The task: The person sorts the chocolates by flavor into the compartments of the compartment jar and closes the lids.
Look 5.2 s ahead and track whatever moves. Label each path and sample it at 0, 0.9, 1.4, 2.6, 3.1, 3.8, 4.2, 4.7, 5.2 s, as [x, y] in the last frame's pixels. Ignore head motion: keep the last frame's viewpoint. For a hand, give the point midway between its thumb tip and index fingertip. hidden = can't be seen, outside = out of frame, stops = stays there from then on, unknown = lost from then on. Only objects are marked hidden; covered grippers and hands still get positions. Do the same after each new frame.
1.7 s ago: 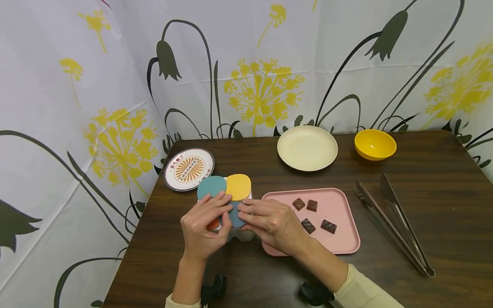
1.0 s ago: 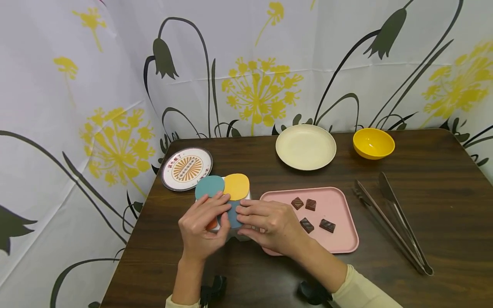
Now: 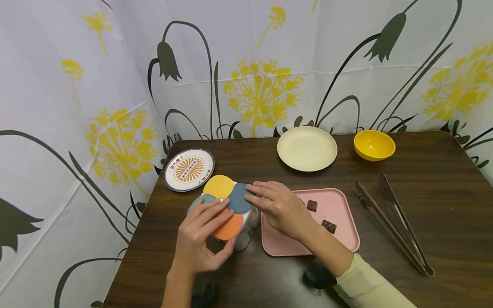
orange jar lid: [229, 226] [239, 222] [240, 220] [242, 219] [239, 211] [237, 203] stops
left hand: [224, 223] [235, 219] [233, 216] [233, 214] [227, 207] [223, 203] stops
right hand: [242, 200] [238, 220] [239, 218] [239, 215] [241, 205] [264, 208] [322, 200] [380, 209] [381, 214]

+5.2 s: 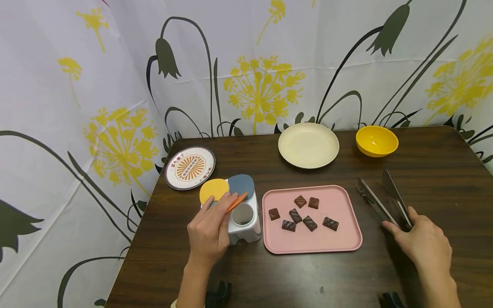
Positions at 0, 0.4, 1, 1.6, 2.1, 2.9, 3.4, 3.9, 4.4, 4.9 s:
metal tongs: [399, 221] [398, 220] [390, 214] [364, 228] [364, 229] [356, 219] [312, 215] [285, 217] [282, 218] [287, 218]
dark rectangular chocolate: [330, 224] [330, 224] [330, 224] [330, 224] [331, 219] [322, 207] [274, 207] [246, 214] [242, 216] hidden
right hand: [384, 211] [385, 210] [377, 210] [358, 230] [358, 230] [353, 223] [313, 217] [284, 219] [279, 220] [285, 218]

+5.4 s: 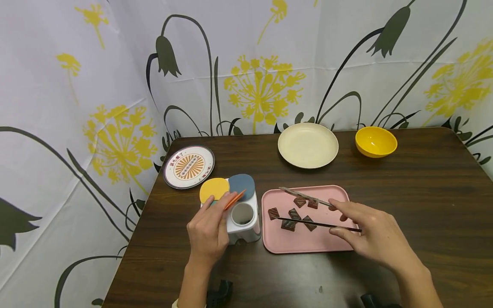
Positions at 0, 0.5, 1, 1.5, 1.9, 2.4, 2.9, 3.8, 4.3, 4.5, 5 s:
metal tongs: [326, 215] [343, 227] [346, 231] [347, 227] [347, 227] [343, 219] [310, 219] [289, 219] [292, 218] [297, 217] [320, 214]
dark rectangular chocolate: [310, 223] [310, 223] [310, 223] [310, 218] [310, 218] [302, 207] [265, 212] [246, 214] hidden hidden hidden
right hand: [318, 217] [334, 228] [334, 232] [337, 228] [338, 228] [337, 222] [308, 222] [285, 220] [286, 218] [290, 217] [311, 215]

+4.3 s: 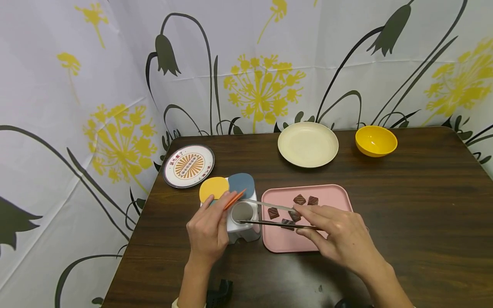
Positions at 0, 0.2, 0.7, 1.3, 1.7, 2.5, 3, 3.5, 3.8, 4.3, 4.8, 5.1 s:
metal tongs: [291, 217] [297, 216] [319, 213] [325, 218] [326, 220] [331, 219] [330, 214] [311, 215] [296, 217] [284, 217] [285, 217] [293, 216]
dark rectangular chocolate: [294, 216] [294, 216] [294, 216] [294, 216] [294, 216] [297, 210] [294, 203] [271, 207] [253, 211] [244, 214] [246, 219] hidden
right hand: [286, 218] [290, 216] [311, 214] [313, 218] [315, 220] [320, 220] [321, 215] [306, 216] [291, 218] [282, 218] [279, 218] [288, 215]

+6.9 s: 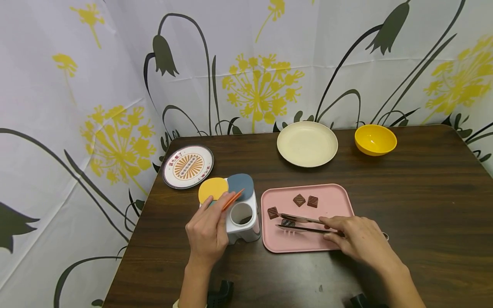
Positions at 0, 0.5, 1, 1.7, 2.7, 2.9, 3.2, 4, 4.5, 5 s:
metal tongs: [322, 227] [322, 226] [324, 223] [315, 216] [285, 216] [286, 217] [291, 217] [329, 208] [373, 208] [391, 219]
dark rectangular chocolate: [288, 222] [288, 221] [289, 218] [274, 210] [244, 216] [245, 220] hidden hidden hidden hidden
right hand: [311, 227] [312, 227] [315, 225] [311, 219] [281, 219] [281, 218] [286, 217] [320, 210] [360, 206] [377, 212]

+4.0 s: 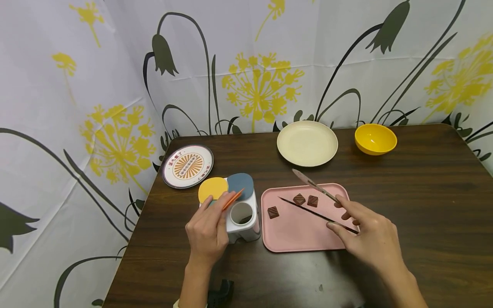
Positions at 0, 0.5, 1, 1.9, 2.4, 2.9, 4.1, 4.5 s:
metal tongs: [330, 208] [373, 208] [391, 219] [390, 220] stops
right hand: [320, 210] [360, 206] [377, 212] [376, 211] [375, 211] [379, 206] [241, 209] [236, 209]

